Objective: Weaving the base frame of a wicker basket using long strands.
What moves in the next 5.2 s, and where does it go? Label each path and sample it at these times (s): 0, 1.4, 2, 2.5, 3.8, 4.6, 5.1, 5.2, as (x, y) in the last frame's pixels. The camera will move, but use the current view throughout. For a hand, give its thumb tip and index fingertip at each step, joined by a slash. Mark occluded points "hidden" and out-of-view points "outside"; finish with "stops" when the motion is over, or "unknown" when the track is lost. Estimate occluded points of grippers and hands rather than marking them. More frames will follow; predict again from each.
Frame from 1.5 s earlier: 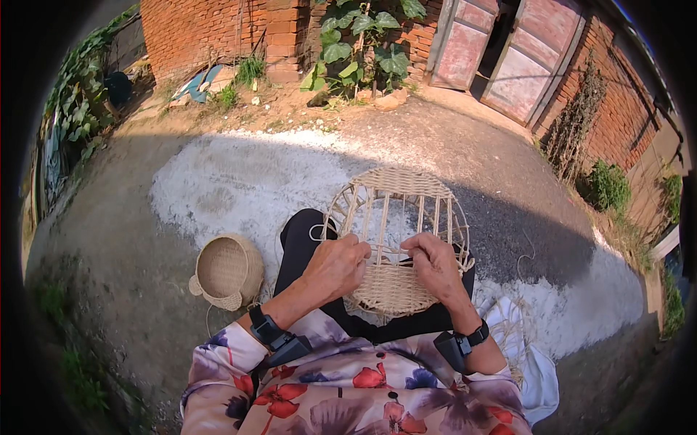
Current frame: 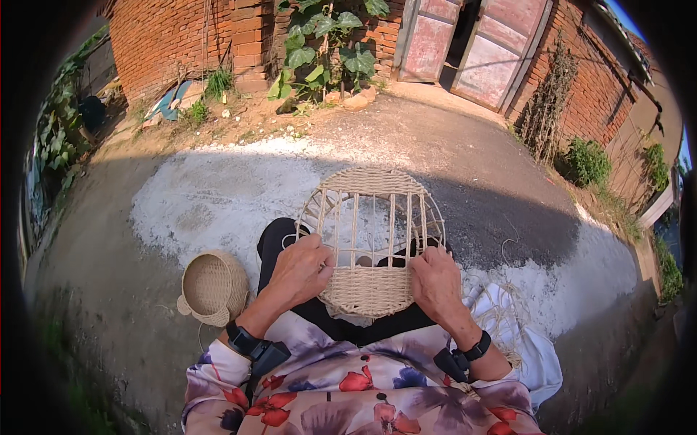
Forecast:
long wicker weaving strand: (370, 253) (315, 255) (308, 261) (311, 262) (316, 268) (324, 265) (343, 265) (346, 265)
left hand: (329, 266)/(324, 265) (300, 273)/(299, 269) (304, 270)/(301, 268) (309, 273)/(304, 269) (307, 264)/(308, 270) (310, 265)/(307, 272) (325, 273)/(322, 260) (327, 276)/(326, 262)
right hand: (415, 269)/(410, 265) (344, 271)/(334, 266) (314, 260)/(319, 261) (317, 265)/(318, 258) (329, 267)/(332, 261) (348, 259)/(344, 245) (371, 272)/(373, 269) (370, 271)/(371, 267)

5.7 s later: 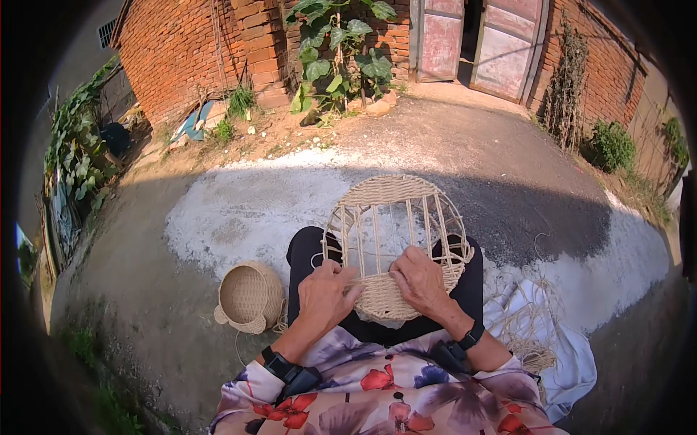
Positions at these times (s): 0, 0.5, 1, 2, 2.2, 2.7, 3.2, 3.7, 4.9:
long wicker weaving strand: (374, 274) (393, 261) (399, 269) (423, 261) (442, 257) (463, 251) (454, 253) stops
left hand: (359, 287)/(356, 270) (379, 279)/(378, 271) (383, 281)/(381, 269) (410, 272)/(407, 266) (414, 274)/(413, 262) (437, 261)/(436, 254) (435, 264)/(437, 257) (437, 264)/(441, 257) (454, 253)/(448, 249)
right hand: (394, 277)/(399, 273) (414, 264)/(407, 250) (421, 272)/(422, 267) (440, 263)/(440, 260) (462, 259)/(463, 257) (485, 254)/(481, 252) (458, 258)/(458, 266) (462, 251)/(456, 264) (462, 263)/(464, 253)

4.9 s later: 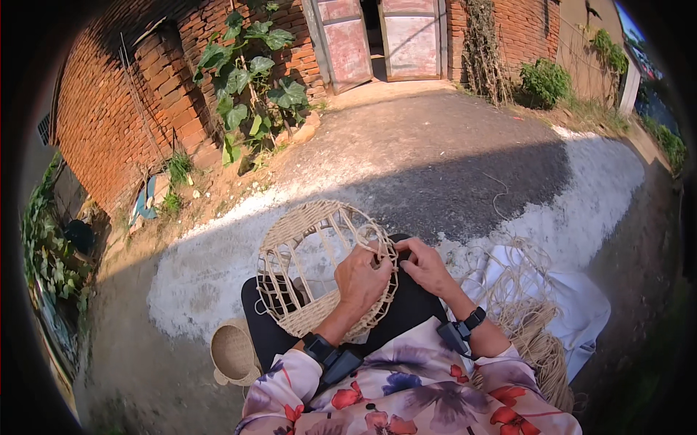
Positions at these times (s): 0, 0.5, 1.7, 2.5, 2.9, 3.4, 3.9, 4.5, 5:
long wicker weaving strand: (389, 252) (417, 249) (392, 251) (405, 268) (373, 224) (387, 240) (375, 248) (342, 252) (353, 260)
left hand: (386, 257)/(380, 255) (376, 264)/(378, 259) (386, 263)/(378, 259) (387, 265)/(384, 265) (352, 236)/(361, 245) (366, 256)/(372, 237) (336, 281)/(342, 269) (317, 273)/(320, 260) (346, 270)/(351, 253)
right hand: (400, 262)/(399, 252) (459, 242)/(461, 241) (402, 241)/(408, 244) (410, 239)/(413, 239) (378, 291)/(382, 254) (374, 286)/(379, 270) (391, 275)/(384, 265) (365, 260)/(364, 257) (359, 265)/(358, 260)

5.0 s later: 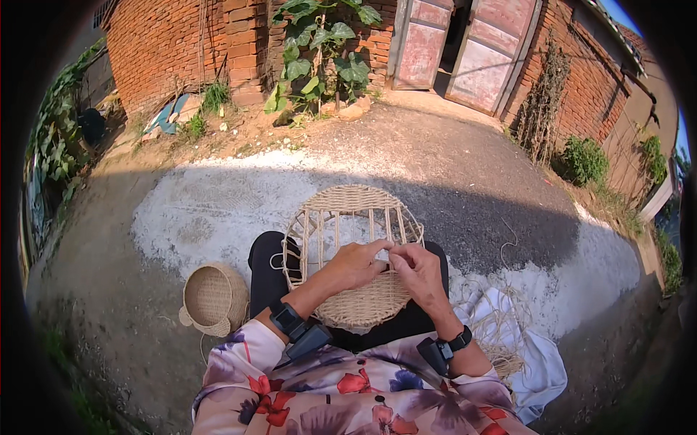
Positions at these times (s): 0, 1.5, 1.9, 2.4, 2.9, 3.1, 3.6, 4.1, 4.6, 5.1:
long wicker weaving strand: (390, 252) (349, 253) (354, 261) (315, 264) (324, 259) (405, 251) (461, 248) (259, 267) (275, 273) (254, 273)
left hand: (379, 259)/(388, 245) (321, 257)/(329, 245) (346, 260)/(360, 239) (300, 259)/(310, 247) (309, 269)/(324, 248) (303, 272)/(312, 253) (296, 277)/(300, 257) (216, 265)/(204, 250) (251, 277)/(251, 262) (209, 274)/(203, 276)
right hand: (396, 259)/(396, 254) (369, 265)/(370, 265) (355, 267)/(362, 265) (329, 271)/(323, 265) (331, 268)/(330, 258) (437, 232)/(434, 217) (515, 240)/(517, 250) (488, 297)/(505, 277) (454, 276)/(452, 273) (451, 282)/(449, 279)

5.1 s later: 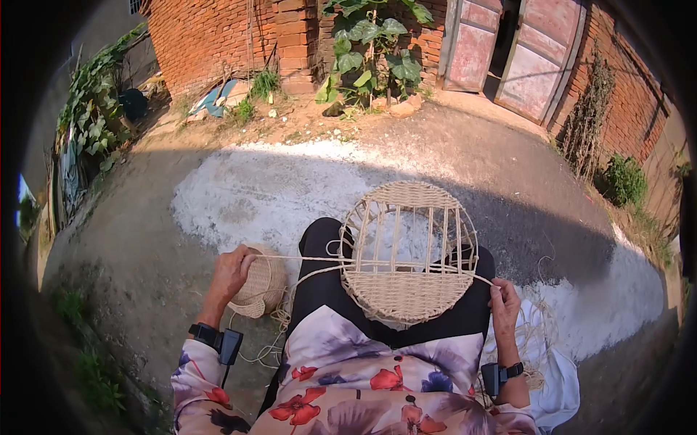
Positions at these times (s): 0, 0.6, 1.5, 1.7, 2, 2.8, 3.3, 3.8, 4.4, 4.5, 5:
long wicker weaving strand: (302, 259) (350, 266) (405, 267) (422, 268) (434, 270) (355, 268) (352, 271) (349, 258) (349, 257) (348, 265) (427, 231)
left hand: (253, 255)/(246, 257) (340, 269)/(337, 264) (363, 261)/(362, 255) (405, 267)/(403, 265) (399, 271)/(395, 270) (336, 274)/(336, 264) (335, 271)/(330, 273) (349, 269)/(343, 271) (340, 259)/(338, 258) (333, 261)/(330, 258) (365, 246)/(365, 241)
right hand: (492, 287)/(491, 284) (489, 288)/(492, 279) (458, 276)/(453, 265) (448, 280)/(440, 269) (480, 268)/(471, 262) (396, 269)/(390, 264) (387, 274)/(379, 267) (360, 259)/(355, 247) (365, 258)/(360, 236) (363, 255)/(362, 240) (505, 237)/(496, 210)

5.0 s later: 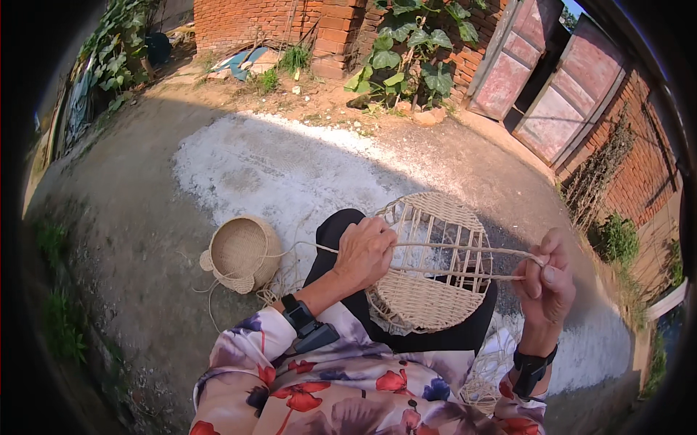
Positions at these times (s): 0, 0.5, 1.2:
round wicker basket frame: (429, 262) (431, 264) (413, 258)
long wicker weaving strand: (463, 248) (260, 250) (289, 209)
left hand: (388, 247)/(390, 242) (109, 219)/(113, 218) (365, 268)/(367, 258)
right hand: (541, 270)/(536, 246) (422, 260)/(421, 250) (316, 222)/(324, 234)

